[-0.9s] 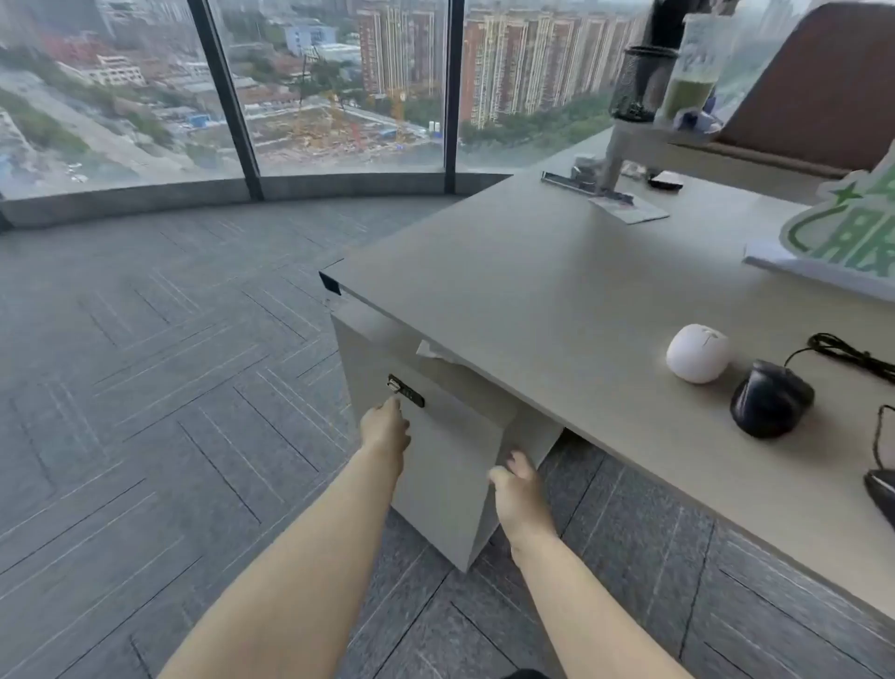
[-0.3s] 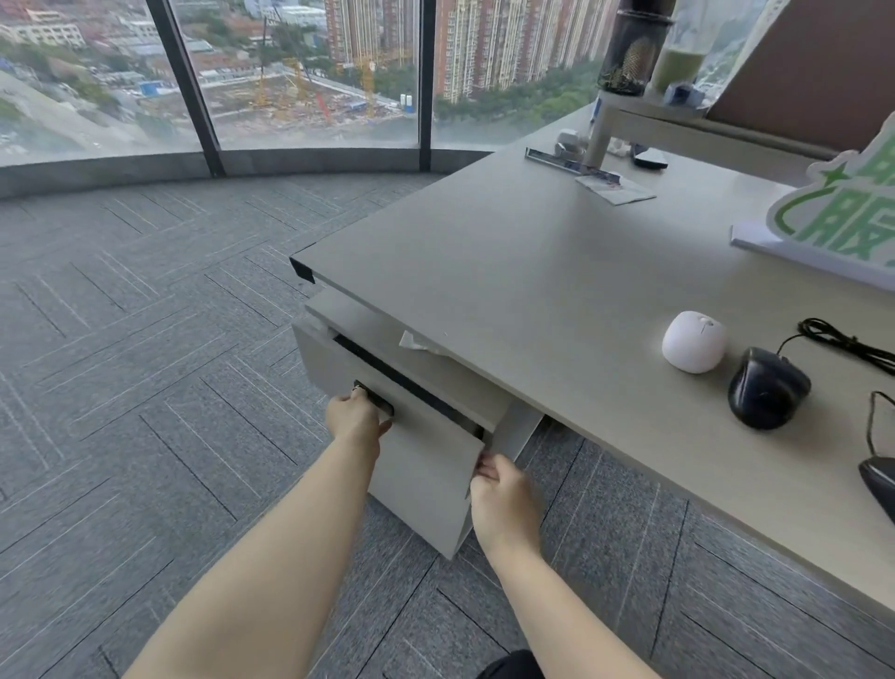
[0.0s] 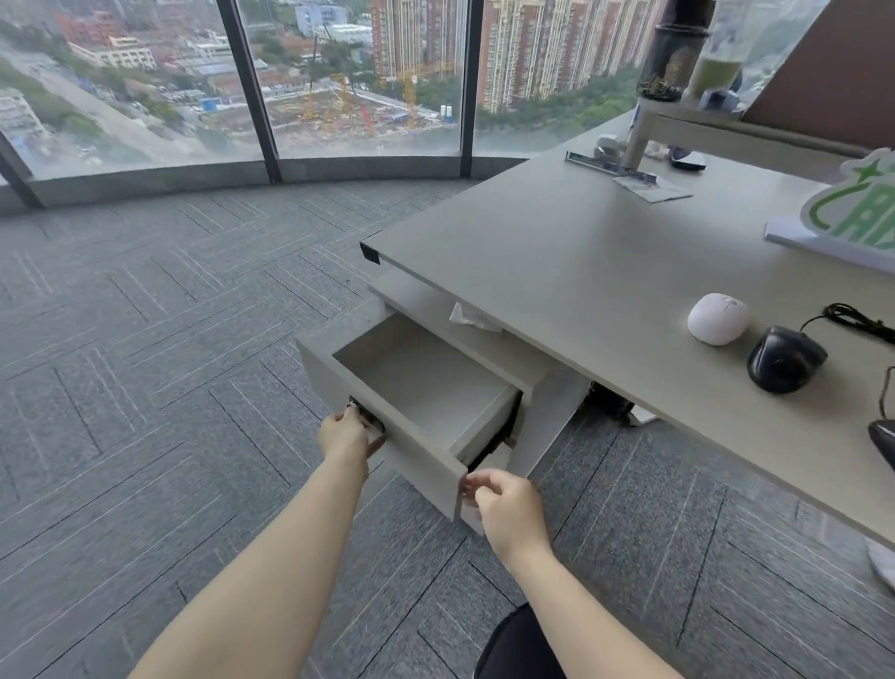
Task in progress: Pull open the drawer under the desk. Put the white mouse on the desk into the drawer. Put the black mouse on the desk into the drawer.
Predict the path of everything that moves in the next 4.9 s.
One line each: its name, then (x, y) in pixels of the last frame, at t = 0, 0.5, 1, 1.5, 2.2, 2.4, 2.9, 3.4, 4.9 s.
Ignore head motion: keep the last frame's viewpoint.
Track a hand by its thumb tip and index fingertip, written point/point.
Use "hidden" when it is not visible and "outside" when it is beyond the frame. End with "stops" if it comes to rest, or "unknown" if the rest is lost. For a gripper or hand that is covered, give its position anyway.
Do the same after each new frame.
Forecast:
beige desk drawer: (406, 406) (351, 460) (370, 443) stops
pinkish-white mouse: (719, 318) (719, 318) (719, 318) (725, 317) (570, 256) (407, 275) (347, 394) (357, 414) (355, 421)
black wired mouse: (786, 360) (786, 360) (786, 360) (785, 346) (802, 256) (672, 225) (429, 392) (418, 420) (430, 428)
larger black wired mouse: (885, 441) (885, 441) (885, 441) (885, 441) (885, 441) (885, 441) hidden hidden (845, 396)
left hand: (358, 412)/(361, 415) (246, 499)/(257, 501) (412, 377)/(419, 362) (720, 331)/(719, 292) (584, 280)/(565, 237) (429, 291)/(400, 253) (355, 404)/(342, 383) (365, 417)/(347, 409) (877, 424)/(846, 371)
right hand: (483, 494)/(458, 485) (381, 618)/(346, 633) (636, 433)/(617, 401) (755, 346)/(764, 328) (786, 277)/(797, 216) (654, 256)/(657, 182) (422, 404)/(420, 380) (423, 430)/(419, 408) outside

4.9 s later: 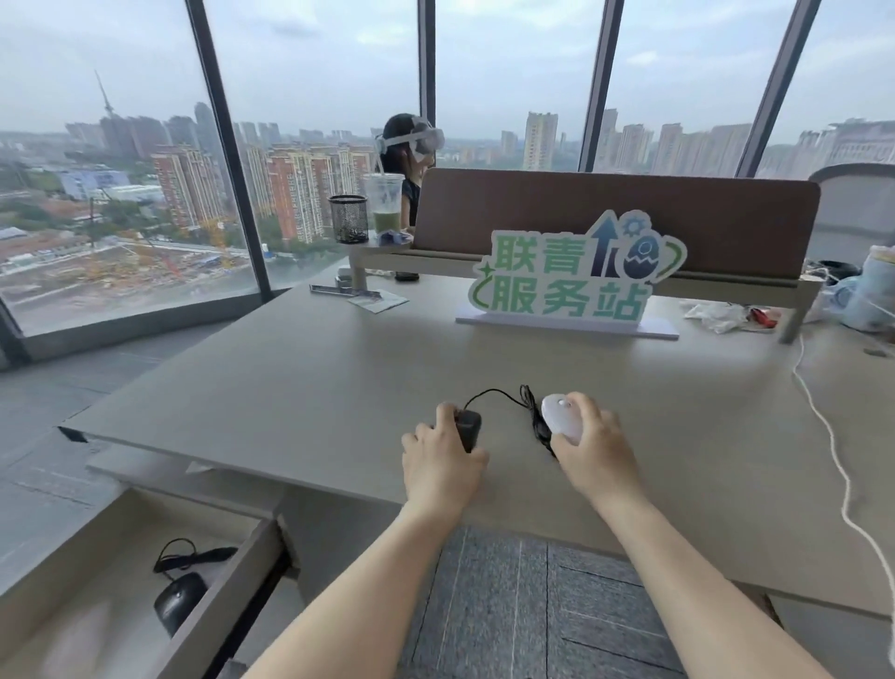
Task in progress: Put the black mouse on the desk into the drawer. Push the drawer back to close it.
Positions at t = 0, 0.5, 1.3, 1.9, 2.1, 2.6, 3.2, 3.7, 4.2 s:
beige desk drawer: (112, 602) (112, 602) (112, 602) (112, 602) (112, 602) outside (140, 583) (191, 531) (195, 515)
larger black wired mouse: (463, 433) (0, 430) outside outside outside outside outside hidden hidden
flat white mouse: (562, 419) (236, 425) (116, 674) outside outside outside outside hidden hidden
left hand: (474, 448)/(455, 415) (75, 444)/(28, 395) outside outside outside outside (82, 631)/(75, 598) (183, 544)/(179, 520) (197, 527)/(195, 504)
right hand: (561, 438)/(564, 405) (213, 442)/(246, 391) outside/(132, 627) (109, 654)/(103, 652) outside outside (178, 649)/(223, 608) (253, 541)/(304, 512) (264, 531)/(292, 512)

